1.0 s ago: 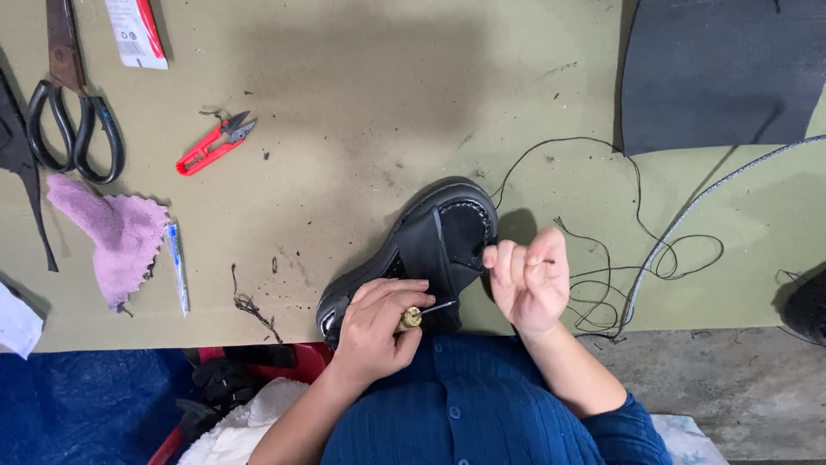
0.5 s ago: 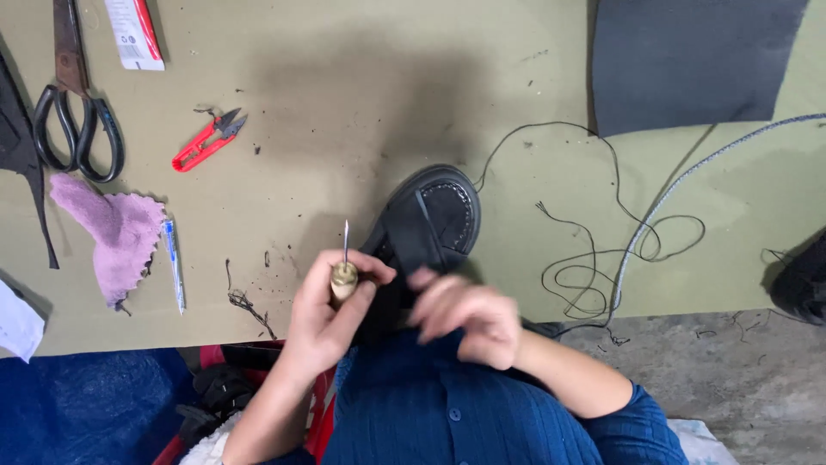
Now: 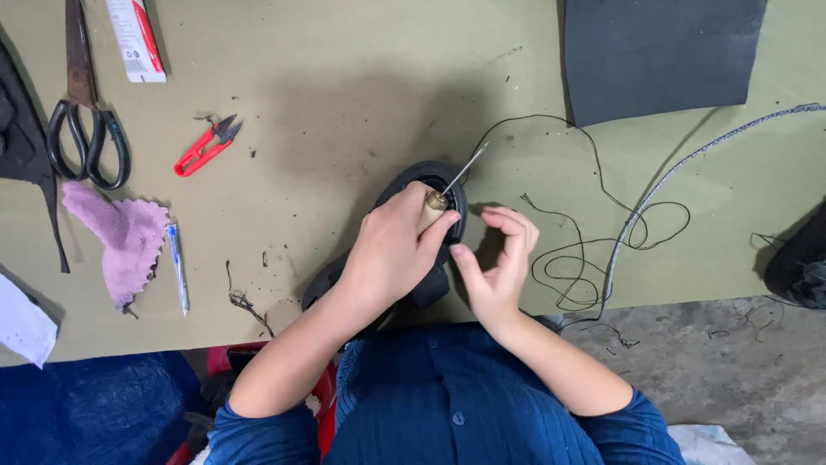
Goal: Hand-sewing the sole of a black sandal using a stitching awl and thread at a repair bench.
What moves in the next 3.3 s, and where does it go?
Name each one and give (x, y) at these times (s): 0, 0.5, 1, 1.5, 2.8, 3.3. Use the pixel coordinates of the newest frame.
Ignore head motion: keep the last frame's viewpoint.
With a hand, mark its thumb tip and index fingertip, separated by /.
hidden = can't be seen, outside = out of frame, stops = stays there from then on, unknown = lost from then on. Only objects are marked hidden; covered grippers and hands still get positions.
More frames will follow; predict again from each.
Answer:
black sandal: (394, 245) (402, 242) (404, 232) (401, 229) (396, 235) (397, 222)
stitching awl with wooden handle: (438, 201) (433, 200) (427, 192) (424, 189) (391, 196) (384, 191)
long black sewing thread: (604, 226) (604, 226) (604, 226) (603, 219) (607, 212) (604, 209)
left hand: (448, 215)/(437, 204) (424, 218)/(429, 202) (427, 211)/(429, 214) (421, 208)/(422, 214) (416, 208)/(419, 209) (410, 204)/(406, 211)
right hand: (455, 241)/(485, 218) (444, 227)/(477, 201) (446, 217)/(466, 181) (444, 213)/(464, 177) (472, 170)/(499, 196) (464, 153)/(486, 179)

